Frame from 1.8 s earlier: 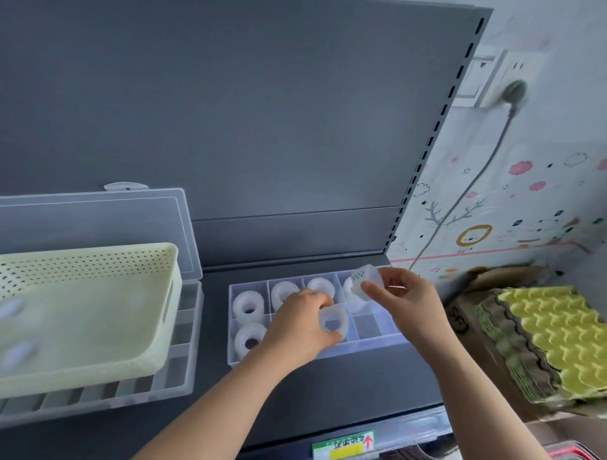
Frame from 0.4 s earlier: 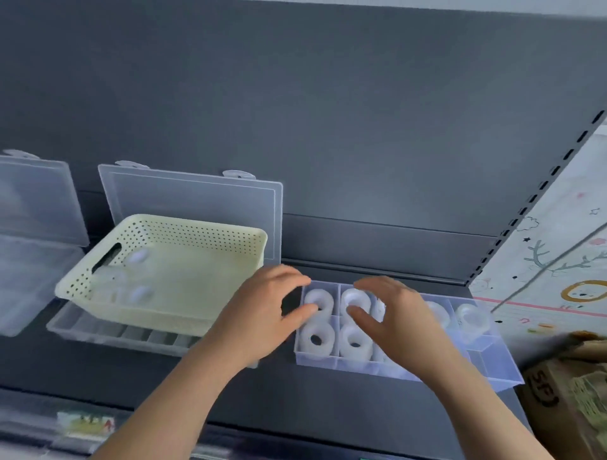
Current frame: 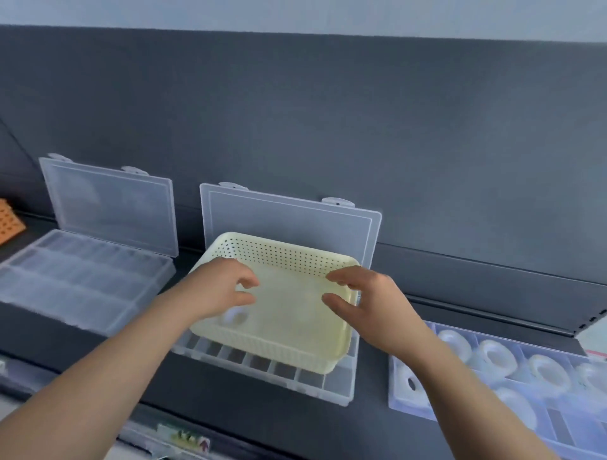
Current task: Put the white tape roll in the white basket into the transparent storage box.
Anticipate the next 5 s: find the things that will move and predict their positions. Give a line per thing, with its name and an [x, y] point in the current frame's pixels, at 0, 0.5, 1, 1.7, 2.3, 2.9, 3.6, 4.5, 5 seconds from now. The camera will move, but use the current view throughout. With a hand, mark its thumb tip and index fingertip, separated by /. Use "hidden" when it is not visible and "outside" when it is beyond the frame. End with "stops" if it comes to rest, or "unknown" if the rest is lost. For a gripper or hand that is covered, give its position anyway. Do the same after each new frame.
white tape roll: [233, 315] [232, 313] [187, 261] [354, 293] [584, 425] [570, 427] hidden hidden hidden
white tape roll: [208, 313] [208, 313] [211, 310] [412, 315] outside [583, 414] hidden hidden hidden
white tape roll: [204, 294] [204, 294] [204, 294] [204, 294] [204, 294] [204, 294] [204, 294] [207, 289] [220, 277]
white tape roll: [230, 273] [230, 273] [230, 273] [230, 273] [230, 273] [230, 273] [230, 273] [232, 272] [266, 273]
left hand: [256, 297]/[260, 282] [243, 302]/[247, 302] [185, 250]/[189, 251] [342, 287]/[352, 268] [577, 401]/[565, 400] [518, 372]/[512, 360] [423, 340]/[419, 319] [208, 294]/[225, 264] [222, 286]/[236, 261]
right hand: [323, 292]/[324, 270] [277, 281]/[284, 268] [199, 306]/[217, 296] [417, 304]/[408, 290] outside [578, 416]/[585, 391] [469, 349]/[470, 325] [224, 288]/[232, 256] [256, 285]/[263, 257]

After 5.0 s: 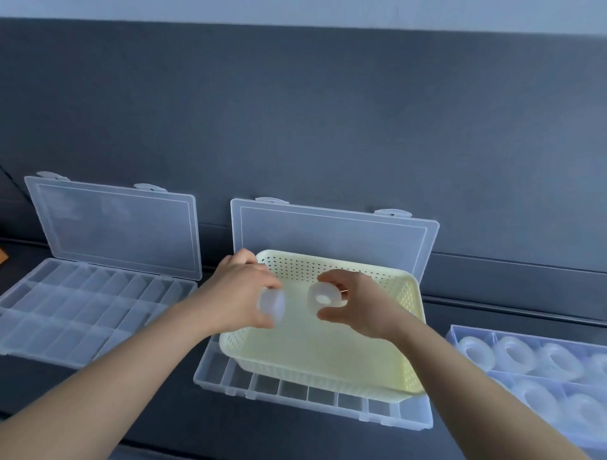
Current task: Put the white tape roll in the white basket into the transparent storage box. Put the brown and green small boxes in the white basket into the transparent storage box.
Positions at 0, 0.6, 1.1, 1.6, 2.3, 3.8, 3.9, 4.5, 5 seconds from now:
white tape roll: [271, 304] [572, 371] outside outside hidden hidden hidden hidden hidden
white tape roll: [325, 297] outside outside outside outside hidden hidden hidden hidden
cream perforated basket: [324, 327] [324, 327] [324, 327] [324, 327] [324, 327] [323, 324] [314, 314] outside outside
left hand: [280, 316]/[287, 285] [588, 401]/[583, 357] outside outside outside [255, 327]/[238, 313] [240, 325]/[221, 305] outside outside
right hand: [317, 312]/[317, 278] outside outside outside outside [388, 359]/[397, 344] [380, 349]/[389, 333] [81, 333]/[102, 291] outside

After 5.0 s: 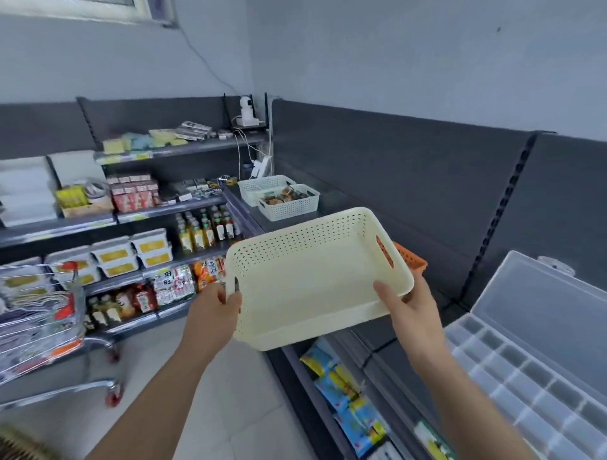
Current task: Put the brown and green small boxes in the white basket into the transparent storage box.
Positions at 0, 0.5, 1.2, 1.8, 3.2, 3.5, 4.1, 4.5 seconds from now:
cream perforated basket: [315, 278] [269, 215] [288, 201] [300, 219] [305, 218] stops
white perforated basket: [288, 202] [288, 202] [288, 202] [288, 202] [284, 201] [283, 180] [286, 209] [312, 267]
left hand: [236, 292]/[231, 302] [226, 237]/[226, 224] [259, 201]/[257, 200] [278, 209]/[269, 209] [272, 187]/[273, 187] [272, 168]/[274, 165] [283, 190]/[292, 178] [313, 239]/[331, 227]
right hand: [379, 281]/[388, 261] [279, 222]/[309, 203] [292, 207]/[302, 199] [309, 224]/[311, 219] [285, 199]/[283, 194] [282, 180]/[280, 169] [285, 211]/[293, 202] [310, 276]/[324, 268]

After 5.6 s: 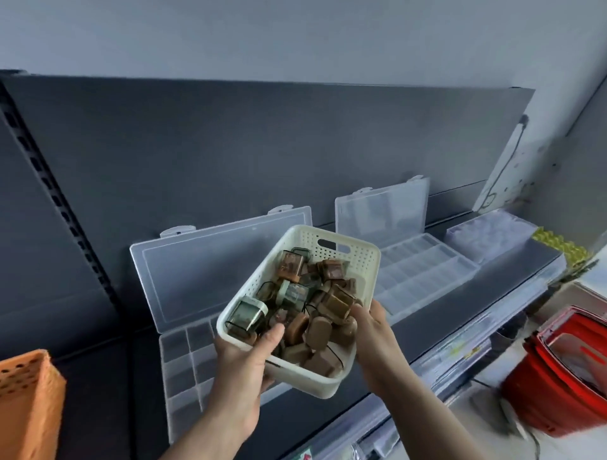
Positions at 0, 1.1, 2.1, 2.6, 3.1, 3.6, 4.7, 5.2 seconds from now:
white perforated basket: [302, 308] [282, 314] stops
small brown box: hidden [251, 316] [342, 242] [358, 261] [351, 271] stops
small brown box: hidden [285, 274] [369, 242] [386, 245] [375, 253] [366, 263] stops
small green box: hidden [267, 299] [267, 299] [267, 299] [267, 299] [267, 299] [276, 300] [271, 274]
small green box: hidden hidden hidden [292, 274] [292, 274] [292, 274] [290, 279] [297, 260]
left hand: [283, 330]/[260, 315] [240, 276]/[219, 260] [347, 250]/[332, 232] [367, 263]/[350, 247] [361, 273]/[346, 256] [363, 265]/[347, 251] [290, 303]/[277, 284] [279, 261]/[268, 260]
right hand: [349, 306]/[343, 294] [343, 281]/[340, 267] [375, 244]/[367, 234] [394, 245]/[388, 233] [382, 256]/[373, 243] [371, 265]/[360, 253] [297, 284]/[281, 269] [308, 265]/[301, 248]

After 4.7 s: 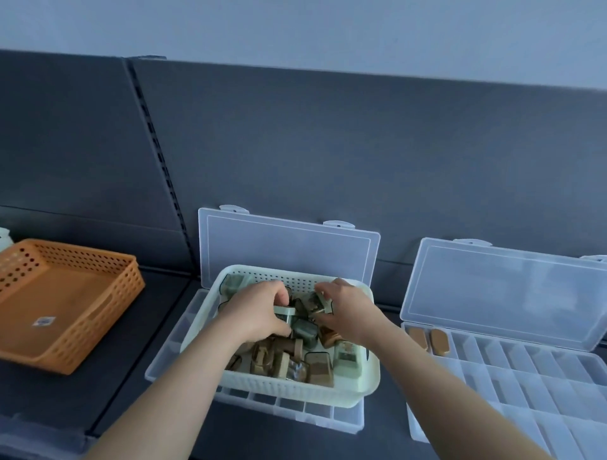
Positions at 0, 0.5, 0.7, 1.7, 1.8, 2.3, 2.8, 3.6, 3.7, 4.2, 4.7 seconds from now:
small green box: [283, 316] [271, 286] [340, 292] [464, 344] stops
small green box: [318, 304] [320, 287] [396, 286] [511, 346] [501, 344] [494, 349] [488, 350] stops
small green box: [304, 330] [304, 330] [304, 330] [304, 330] [304, 330] [304, 330] [306, 327] [287, 301] [300, 299] [444, 304] [521, 344]
small green box: [344, 309] [344, 309] [344, 309] [344, 309] [344, 309] [344, 309] [344, 309] [340, 295] [354, 292] [537, 326] [594, 353]
left hand: [291, 328]/[291, 300] [279, 278]/[275, 271] [345, 295]/[352, 278] [488, 359]/[461, 332] [489, 359]/[460, 329] [486, 349]/[462, 315] [320, 332]/[314, 306] [280, 285]/[290, 286] [294, 282]/[308, 278] [469, 312]/[460, 291] [533, 353]/[523, 328]
right hand: [317, 312]/[315, 288] [326, 299]/[331, 277] [404, 295]/[408, 277] [519, 355]/[519, 331] [509, 354]/[506, 329] [493, 350]/[486, 326] [386, 320]/[377, 297] [339, 292]/[339, 272] [360, 282]/[360, 272] [541, 311]/[527, 316] [604, 341]/[595, 339]

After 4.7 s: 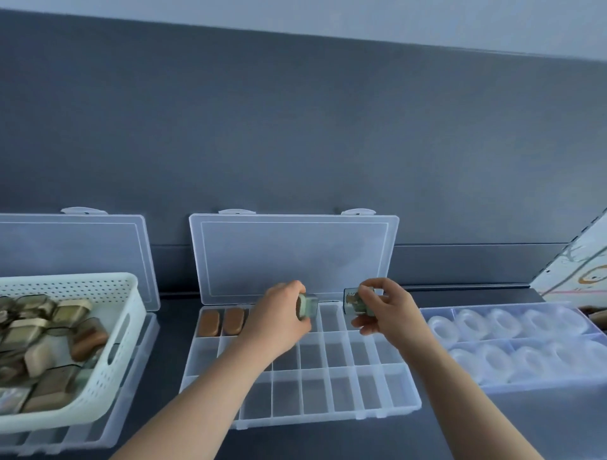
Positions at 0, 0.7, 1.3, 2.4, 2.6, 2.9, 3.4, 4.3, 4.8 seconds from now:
small green box: [306, 306] [308, 317] stops
small green box: [357, 302] [342, 309] [331, 317] [336, 317] stops
small green box: outside outside outside outside outside outside outside [358, 313] [359, 314]
small olive-brown box: [72, 312] [72, 312] [72, 312] [72, 312] [70, 316] [63, 327] [76, 296] [401, 304] [390, 308]
left hand: [309, 313]/[306, 290] [324, 328]/[306, 305] [272, 318]/[276, 296] outside outside outside outside [364, 325]/[360, 298] [367, 320]/[356, 296]
right hand: [361, 290]/[359, 289] [337, 315]/[340, 292] [330, 321]/[331, 303] [45, 315]/[61, 289] [44, 327]/[67, 300] [42, 336]/[62, 306] [78, 291]/[87, 273] [399, 306]/[399, 295] [384, 309]/[383, 299]

